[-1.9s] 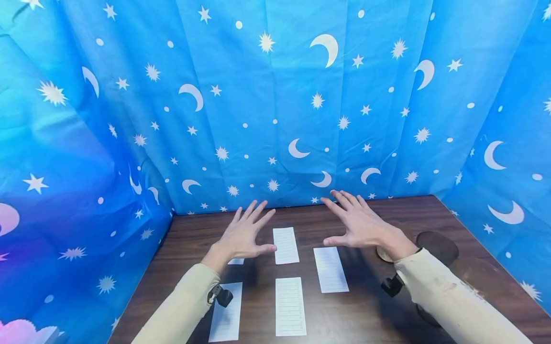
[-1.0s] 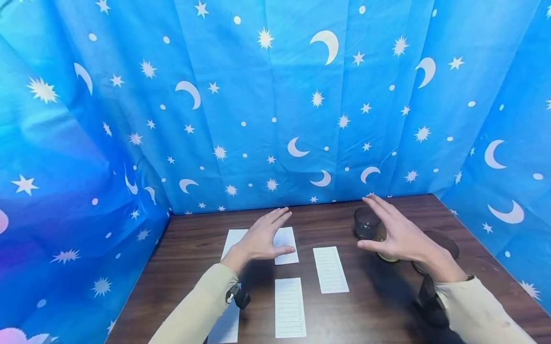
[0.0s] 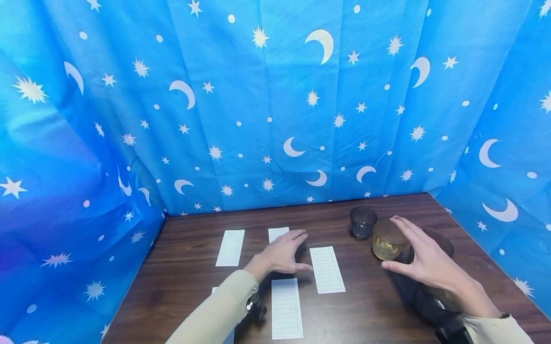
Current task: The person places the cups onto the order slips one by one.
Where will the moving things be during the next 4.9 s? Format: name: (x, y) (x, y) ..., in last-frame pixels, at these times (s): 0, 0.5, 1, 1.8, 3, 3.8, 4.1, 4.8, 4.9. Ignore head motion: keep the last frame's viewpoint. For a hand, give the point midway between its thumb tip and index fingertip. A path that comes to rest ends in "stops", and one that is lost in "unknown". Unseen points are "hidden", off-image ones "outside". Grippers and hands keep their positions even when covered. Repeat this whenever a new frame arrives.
dark gray glass cup: (429, 301) (429, 301) (429, 301) (429, 301) (428, 297) (393, 272) (382, 265) (363, 248) (360, 245)
left hand: (313, 250) (318, 258) (322, 262) stops
right hand: (389, 240) (395, 245) (414, 258) (426, 271) (418, 282) (387, 261) (375, 255) (359, 239) (356, 236)

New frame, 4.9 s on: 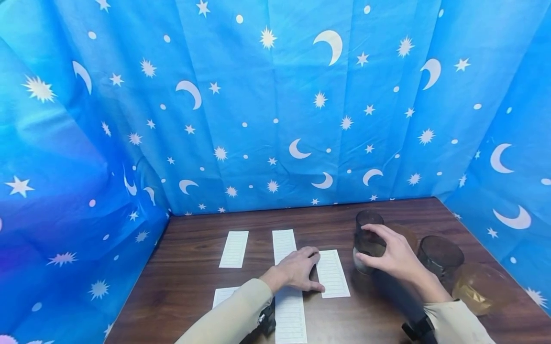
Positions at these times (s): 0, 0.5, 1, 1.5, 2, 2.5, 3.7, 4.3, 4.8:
dark gray glass cup: (369, 251) (359, 246) (351, 244) (345, 246) (340, 246) (337, 248) (333, 251) stops
right hand: (362, 241) (353, 236) (346, 235) (340, 236) (334, 237) (332, 239) (327, 242) stops

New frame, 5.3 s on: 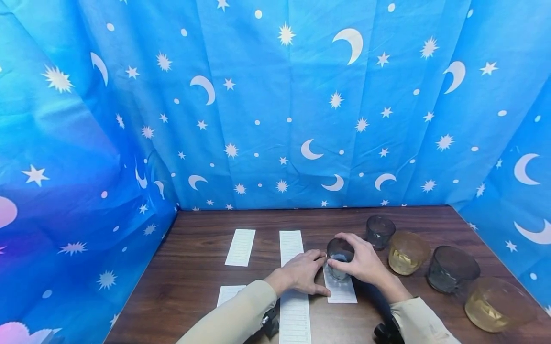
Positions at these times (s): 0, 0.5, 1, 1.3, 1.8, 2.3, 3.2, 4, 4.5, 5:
right hand: (335, 248) (335, 248) (335, 248) (335, 249) (337, 245) (347, 238) (371, 228) (392, 227) (401, 229) (411, 236)

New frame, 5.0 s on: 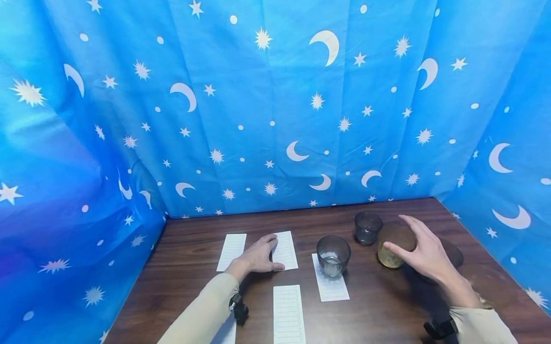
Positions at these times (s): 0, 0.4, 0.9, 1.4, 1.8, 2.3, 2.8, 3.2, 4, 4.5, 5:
amber glass cup: (395, 246) (395, 246) (395, 246) (391, 244) (388, 247) (382, 251) (379, 253) (377, 253) (378, 253) (378, 250) (378, 240)
right hand: (395, 229) (394, 229) (391, 231) (390, 233) (386, 236) (381, 239) (380, 241) (378, 242) (378, 241) (377, 236) (377, 229)

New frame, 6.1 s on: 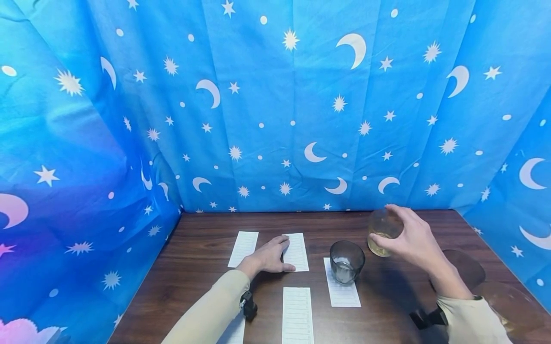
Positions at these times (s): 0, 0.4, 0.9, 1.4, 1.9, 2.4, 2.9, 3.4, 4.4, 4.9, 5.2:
amber glass cup: (384, 233) (372, 230) (349, 226) (333, 227) (328, 227) (322, 227) (315, 228) (309, 230) (301, 230) stops
right hand: (381, 222) (368, 218) (346, 216) (329, 217) (324, 216) (318, 219) (311, 218) (306, 220) (299, 221) stops

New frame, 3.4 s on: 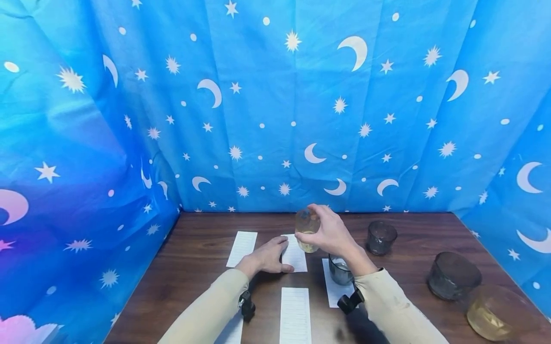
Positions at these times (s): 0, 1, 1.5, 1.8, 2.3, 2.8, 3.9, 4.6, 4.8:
amber glass cup: (308, 230) (300, 231) (299, 230) (298, 231) (296, 233) (295, 237) (293, 241) stops
right hand: (306, 221) (299, 221) (297, 221) (296, 222) (295, 224) (293, 227) (293, 231) stops

